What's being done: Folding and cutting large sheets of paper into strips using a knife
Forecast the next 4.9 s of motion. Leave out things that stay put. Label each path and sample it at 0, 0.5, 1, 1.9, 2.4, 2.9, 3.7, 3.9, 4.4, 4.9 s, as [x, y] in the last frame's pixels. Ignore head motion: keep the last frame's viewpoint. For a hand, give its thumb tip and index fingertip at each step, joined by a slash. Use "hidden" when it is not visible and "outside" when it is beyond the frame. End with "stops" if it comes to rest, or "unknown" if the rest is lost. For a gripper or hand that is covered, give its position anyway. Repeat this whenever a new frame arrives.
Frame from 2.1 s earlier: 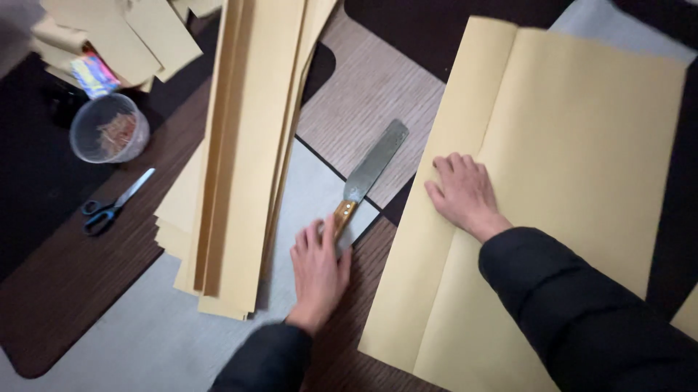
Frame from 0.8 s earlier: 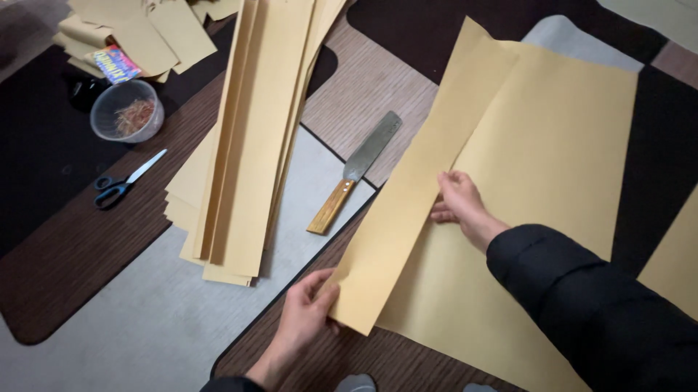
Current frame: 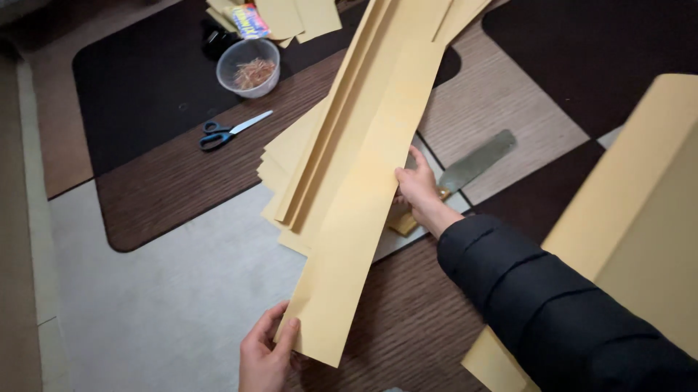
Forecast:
long yellow paper strip: [374, 174] [359, 139] [376, 113] stops
large yellow paper sheet: [638, 267] [638, 267] [638, 267] [589, 239] [578, 230] stops
left hand: [295, 325]/[292, 306] [294, 242]/[289, 228] [388, 226]/[387, 197] [448, 265]/[472, 242] [451, 270]/[475, 243] [452, 269]/[475, 244] [448, 281]/[467, 252] [441, 290]/[461, 260] [438, 295]/[460, 262] [435, 296]/[458, 262]
right hand: [400, 175]/[411, 149] [394, 191]/[402, 173] [502, 238]/[502, 221] [513, 281]/[527, 250] [489, 269]/[507, 228] [491, 271]/[507, 233] stops

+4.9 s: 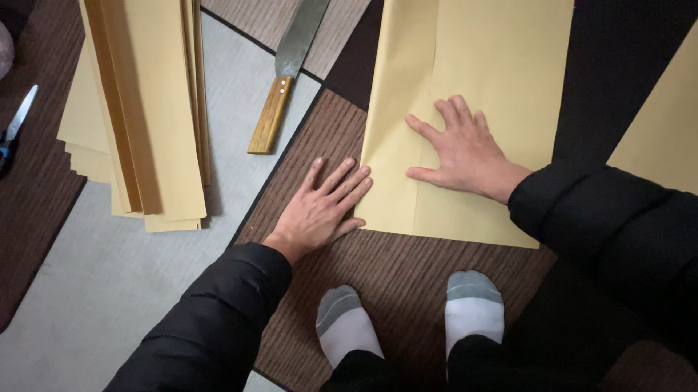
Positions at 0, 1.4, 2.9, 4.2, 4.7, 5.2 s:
large yellow paper sheet: [467, 85] [463, 97] [467, 99] [457, 99] [456, 96] [455, 94]
left hand: [365, 225]/[371, 178] [361, 237]/[369, 191] [341, 284]/[363, 247] [358, 201]/[363, 160] stops
right hand: [411, 170]/[411, 118] [378, 148]/[365, 130] [377, 147]/[368, 123] [383, 93]/[367, 72] [370, 153]/[357, 130] [378, 104]/[364, 82]

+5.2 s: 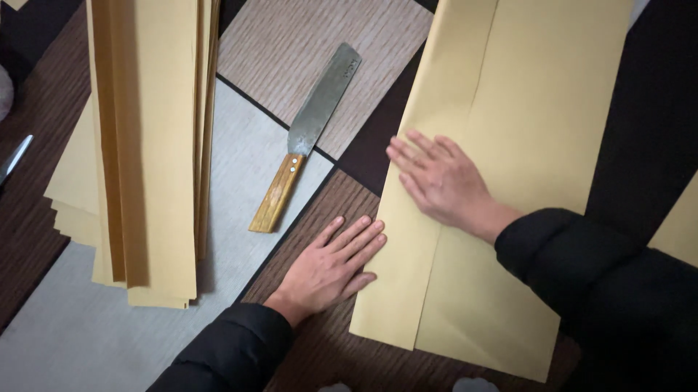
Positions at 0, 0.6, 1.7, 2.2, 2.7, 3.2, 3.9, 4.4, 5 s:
left hand: [377, 278]/[386, 235] [377, 278]/[386, 233] [401, 178]/[412, 138] [401, 177]/[413, 139] [402, 175]/[412, 137] [401, 176]/[408, 137] stops
right hand: [403, 176]/[389, 151] [416, 104]/[411, 78] [419, 110]/[408, 82] [434, 44]/[429, 18] [394, 112]/[411, 69] [408, 36]/outside [414, 6]/outside [406, 36]/[431, 1] outside

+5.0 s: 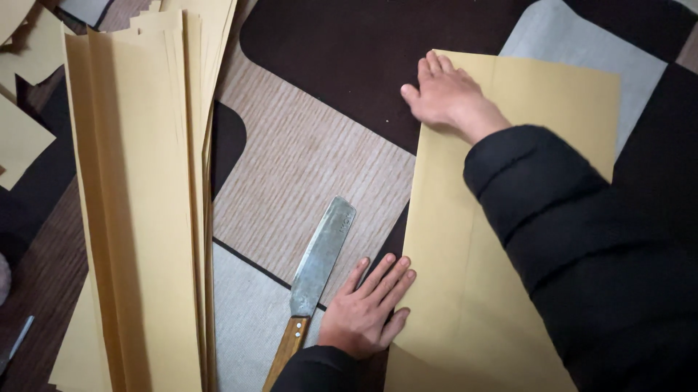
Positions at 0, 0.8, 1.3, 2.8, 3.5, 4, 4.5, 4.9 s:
knife with wooden handle: [306, 297] [306, 297] [306, 297] [306, 297] outside outside outside outside
large yellow paper sheet: [497, 316] [500, 324] [497, 287] [494, 260] stops
left hand: [408, 310]/[411, 268] [407, 319]/[412, 276] [407, 326]/[400, 301] outside outside outside outside outside
right hand: [409, 85]/[425, 61] [379, 212]/[403, 171] [358, 266]/[377, 220] [391, 333]/[390, 292] [392, 339]/[395, 295] [391, 344]/[395, 295] stops

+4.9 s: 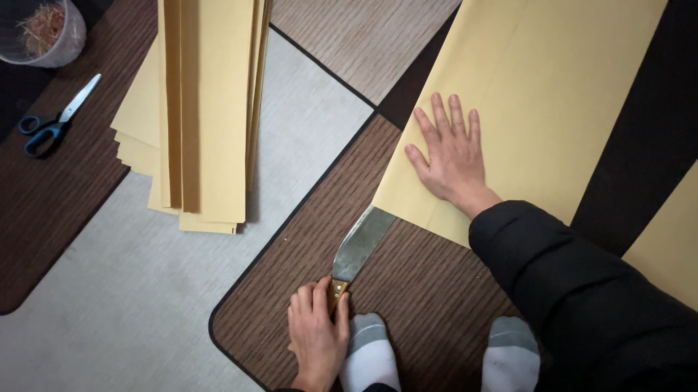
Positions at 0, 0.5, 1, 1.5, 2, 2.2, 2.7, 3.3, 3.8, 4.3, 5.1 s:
knife with wooden handle: [349, 265] [345, 267] [342, 265] [345, 255] [348, 248] [351, 240] [344, 257] [346, 237] [351, 221] [353, 207] [353, 207]
large yellow paper sheet: [529, 82] [529, 82] [529, 82] [529, 82] [529, 82] [529, 82] [520, 105] stops
left hand: [346, 298]/[328, 278] [341, 301]/[324, 280] [338, 301]/[321, 281] [341, 289]/[324, 270] [343, 282]/[326, 262] [344, 273]/[327, 253] [337, 292]/[320, 273] [340, 270]/[323, 252] [343, 252]/[326, 233] [372, 251]/[369, 220] [396, 252]/[395, 222]
right hand: [409, 147]/[421, 109] [409, 150]/[421, 110] [409, 150]/[420, 111] [409, 152]/[419, 113] [408, 154]/[419, 115] [410, 153]/[419, 115] [402, 174]/[412, 134] [403, 176]/[418, 132] [401, 176]/[419, 130] [400, 177]/[416, 132] [425, 87]/[443, 45]

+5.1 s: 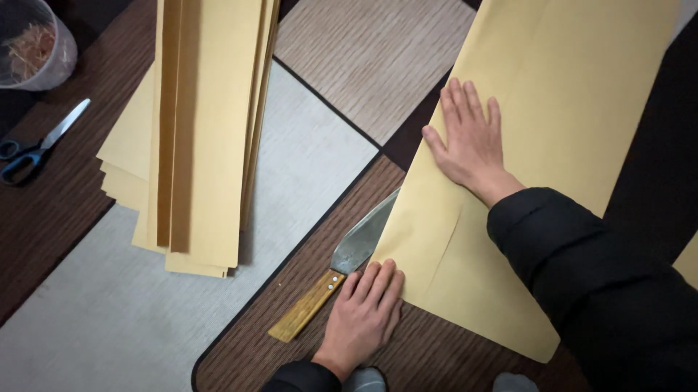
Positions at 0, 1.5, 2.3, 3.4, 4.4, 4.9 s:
knife with wooden handle: [352, 254] [357, 248] [366, 218] [379, 171] [394, 130] [394, 130]
left hand: [398, 301]/[398, 269] [346, 284]/[329, 262] [353, 253]/[335, 231] [362, 206]/[349, 186] [395, 169]/[386, 141] [420, 197]/[421, 165]
right hand: [429, 130]/[448, 89] [436, 125]/[446, 88] [437, 123]/[447, 86] [439, 120]/[456, 75] [434, 120]/[449, 77] [458, 60]/[474, 18]

